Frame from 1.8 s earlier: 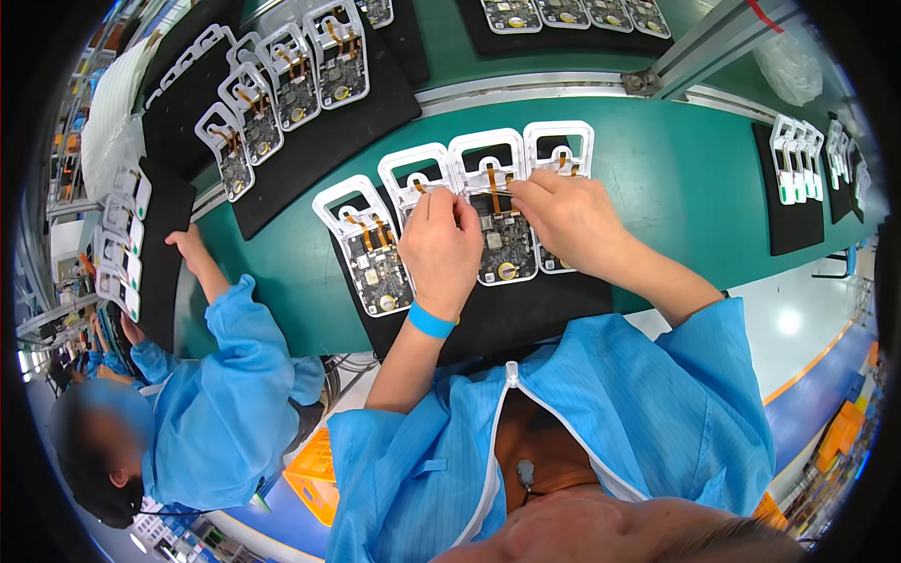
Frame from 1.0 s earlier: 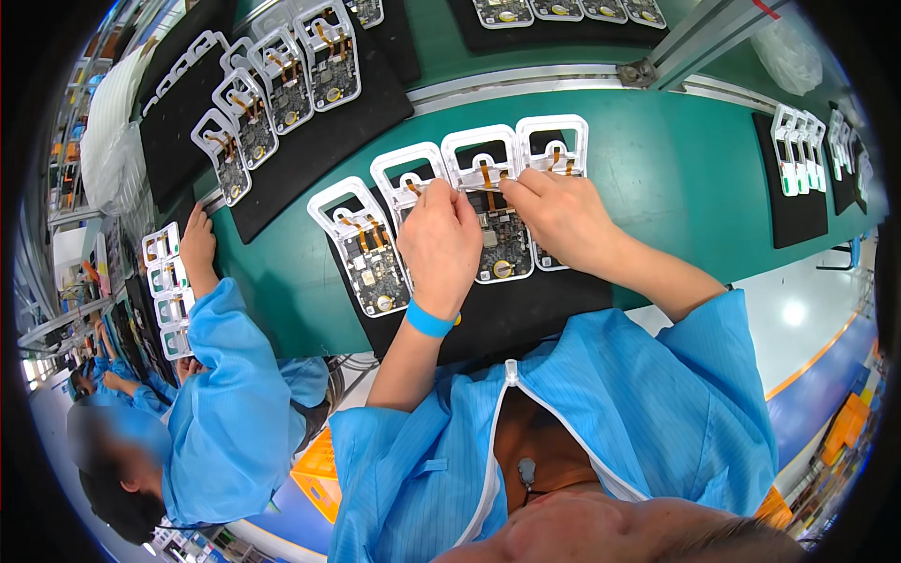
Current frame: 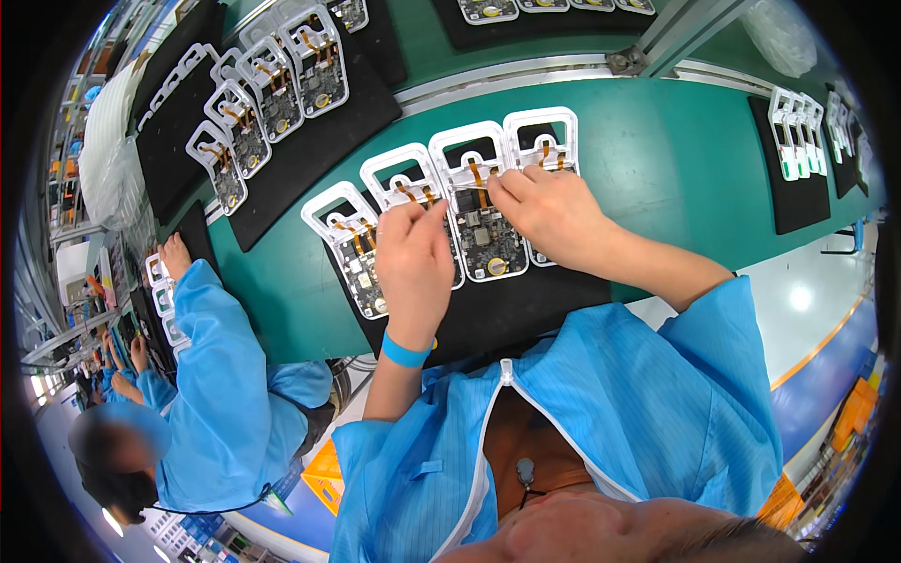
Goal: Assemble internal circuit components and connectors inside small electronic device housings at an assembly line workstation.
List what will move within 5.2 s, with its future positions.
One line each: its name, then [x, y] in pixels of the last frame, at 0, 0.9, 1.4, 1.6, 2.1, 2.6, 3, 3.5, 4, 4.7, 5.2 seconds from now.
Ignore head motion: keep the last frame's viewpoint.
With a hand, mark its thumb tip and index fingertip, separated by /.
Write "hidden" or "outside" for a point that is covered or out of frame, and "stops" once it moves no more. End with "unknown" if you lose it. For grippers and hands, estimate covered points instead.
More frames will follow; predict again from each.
black foam tray with four white circuit housings: [465, 251] [465, 251] [465, 251] [465, 251] [465, 251] [465, 251] [465, 251] [465, 251] [465, 251] [465, 251] [467, 231]
metal tweezers: [483, 186] [482, 187] [584, 168] [586, 181] [548, 170] [545, 172] [546, 172] [542, 172] [549, 172] [597, 194] [558, 127]
left hand: [438, 226]/[443, 204] [441, 241]/[449, 212] [516, 261]/[530, 222] [516, 237]/[524, 196] [509, 225]/[514, 184] [512, 219]/[517, 179] [509, 220]/[518, 178] [503, 222]/[516, 179] [499, 222]/[514, 186] [368, 354]/[353, 338] [353, 254]/[337, 232]
right hand: [516, 210]/[508, 194] [517, 212]/[496, 182] [601, 181]/[595, 170] [606, 195]/[600, 181] [568, 187]/[564, 170] [577, 198]/[562, 168] [580, 197]/[563, 166] [578, 196]/[571, 178] [581, 202]/[568, 170] [592, 210]/[595, 188] [552, 137]/[555, 112]

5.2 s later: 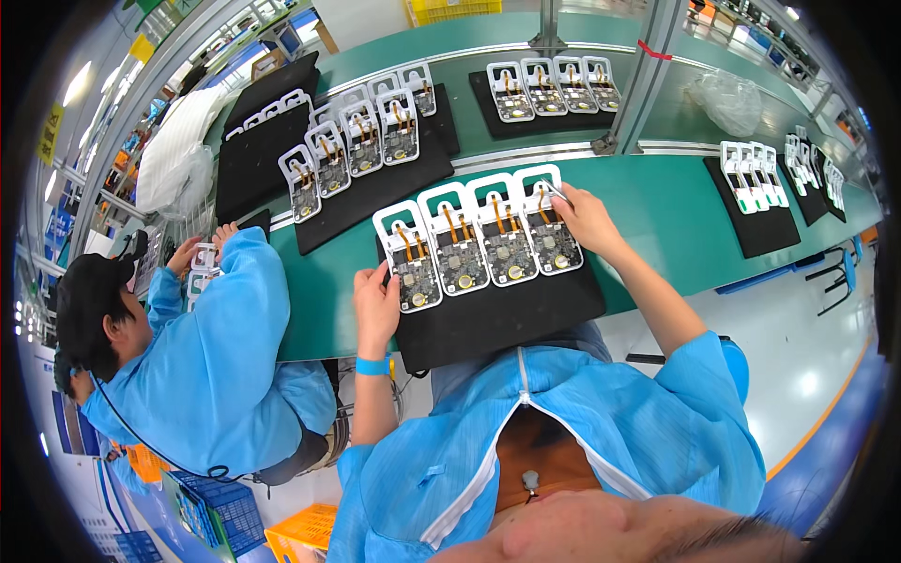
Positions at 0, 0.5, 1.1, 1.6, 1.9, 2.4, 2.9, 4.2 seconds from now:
black foam tray with four white circuit housings: [489, 270] [486, 271] [514, 251] [521, 251] [544, 238] [539, 230] [539, 227] [544, 220]
metal tweezers: [559, 194] [570, 291] [609, 249] [606, 229] [588, 169] [657, 259] [640, 236] [640, 203]
left hand: [394, 278]/[384, 260] [389, 285]/[372, 259] [389, 297]/[387, 278] [421, 294]/[438, 287] [509, 342]/[516, 333] [385, 226]/[393, 222] [426, 242]/[440, 233] [440, 267]/[448, 263]
right hand: [554, 199]/[557, 185] [561, 324]/[577, 269] [611, 265]/[611, 251] [604, 242]/[613, 227] [577, 176]/[580, 170] [641, 267]/[634, 273] [625, 253]/[632, 255] [629, 214]/[633, 214]

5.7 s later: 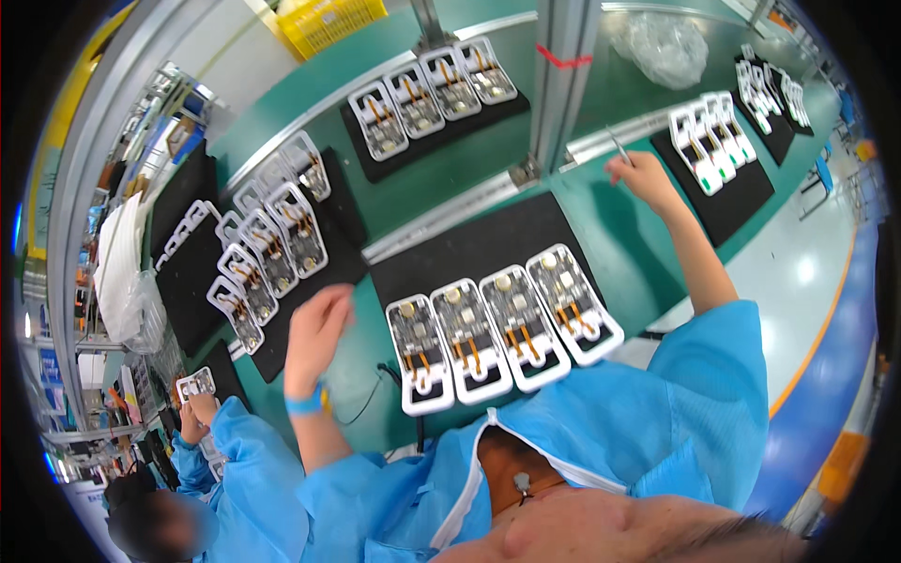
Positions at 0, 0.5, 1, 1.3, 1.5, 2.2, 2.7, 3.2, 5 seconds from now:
black foam tray with four white circuit housings: [484, 291] [485, 293] [483, 288] [422, 232] [386, 151] [416, 79] [421, 90] [412, 93] [387, 146]
black foam tray with four white circuit housings: [287, 281] [287, 281] [287, 281] [287, 281] [287, 281] [287, 281] [287, 281] [287, 281] [313, 301]
metal tweezers: [621, 151] [607, 264] [626, 249] [587, 171] [534, 94] hidden hidden hidden [385, 204]
left hand: [346, 303]/[350, 294] [400, 382]/[402, 365] [412, 385]/[405, 369] [337, 343]/[325, 324] [303, 247]/[294, 231] [352, 137]/[342, 129] [381, 157]/[371, 152] [375, 162]/[363, 158] [278, 387]/[250, 367]
right hand: [612, 166]/[610, 175] [598, 283]/[598, 281] [610, 267]/[612, 265] [570, 196]/[577, 202] [513, 118]/[522, 123] [506, 21]/[513, 22] [507, 65]/[514, 65] [496, 70]/[505, 68] [379, 238]/[383, 220]

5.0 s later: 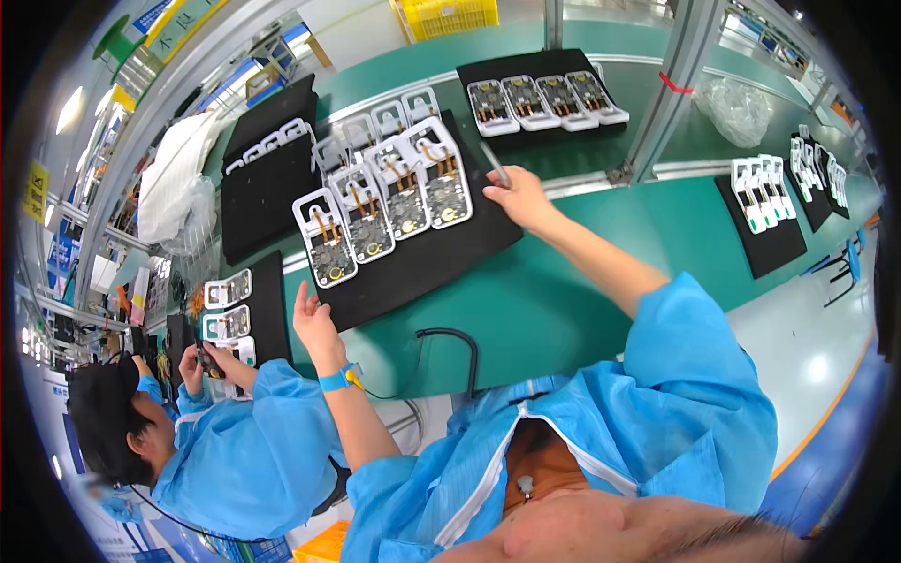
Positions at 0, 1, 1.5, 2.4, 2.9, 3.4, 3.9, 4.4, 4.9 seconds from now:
black foam tray with four white circuit housings: [403, 229] [523, 298] [523, 315] stops
metal tweezers: [496, 165] [629, 260] [616, 275] [588, 255] [594, 249] [594, 248] [596, 246] [589, 252] [586, 252]
left hand: [329, 307]/[304, 281] [397, 452]/[386, 428] [417, 367]/[394, 352] [579, 286]/[580, 274] [572, 275]/[569, 264] [576, 258]/[574, 254] [569, 266]/[568, 256] [585, 291]/[589, 277] [584, 292]/[589, 277]
right hand: [483, 191]/[488, 179] [618, 275]/[620, 259] [614, 281]/[607, 265] [591, 261]/[588, 258] [590, 263]/[585, 261] stops

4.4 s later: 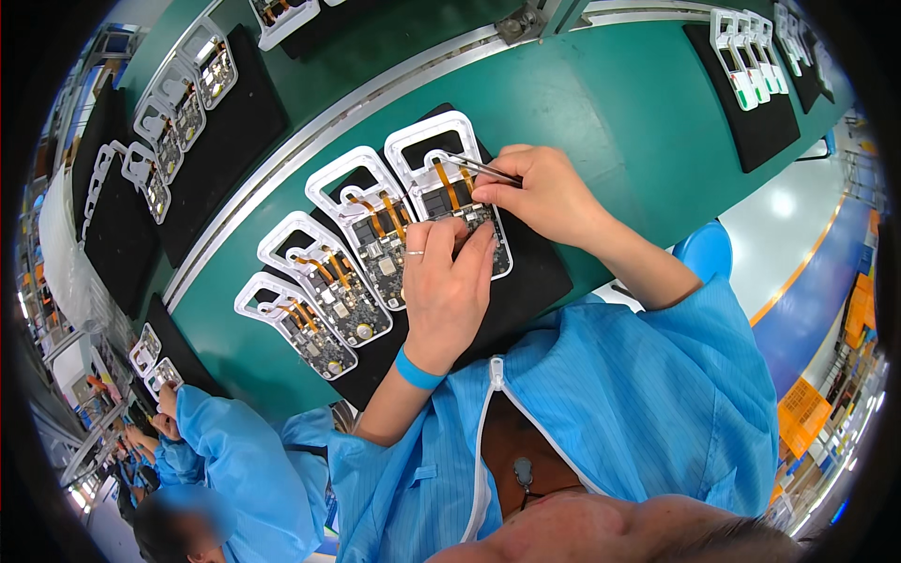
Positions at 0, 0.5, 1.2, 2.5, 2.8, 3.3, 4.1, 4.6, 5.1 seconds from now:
metal tweezers: [486, 170] [482, 171] [483, 172] [469, 187] [475, 185] [460, 179] [481, 182] [476, 198] [480, 212]
right hand: [480, 194]/[485, 188] [480, 194]/[486, 188] [483, 193]/[484, 186] [482, 194]/[479, 186] [486, 201]/[489, 190] [485, 207]/[488, 187] [489, 204]/[489, 188] [490, 216]/[486, 195] [489, 227]/[486, 210]

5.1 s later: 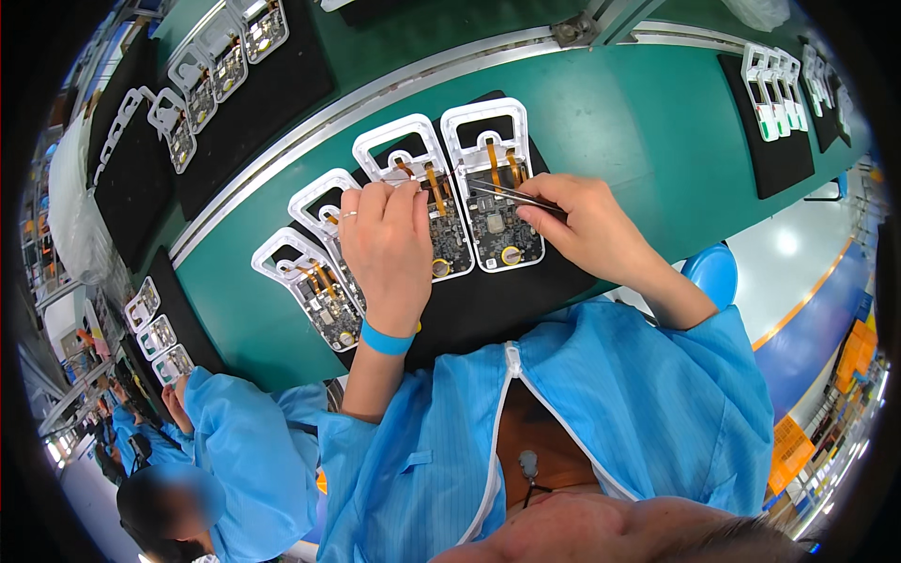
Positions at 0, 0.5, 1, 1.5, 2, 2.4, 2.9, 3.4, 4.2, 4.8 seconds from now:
metal tweezers: [518, 197] [497, 212] [496, 214] [495, 212] [506, 204] [507, 192] stops
left hand: [421, 198]/[415, 186] [455, 212]/[449, 202] [453, 216]/[446, 203] [451, 213]/[445, 207] [457, 224]/[453, 213] [469, 238]/[471, 221] stops
right hand: [526, 212]/[523, 197] [509, 225]/[509, 220] [505, 225]/[507, 234] [506, 222]/[507, 234] [521, 209]/[526, 214] [524, 191]/[533, 185] [527, 187]/[529, 177] [527, 188]/[527, 178] [532, 195]/[527, 185] [530, 200]/[526, 189]

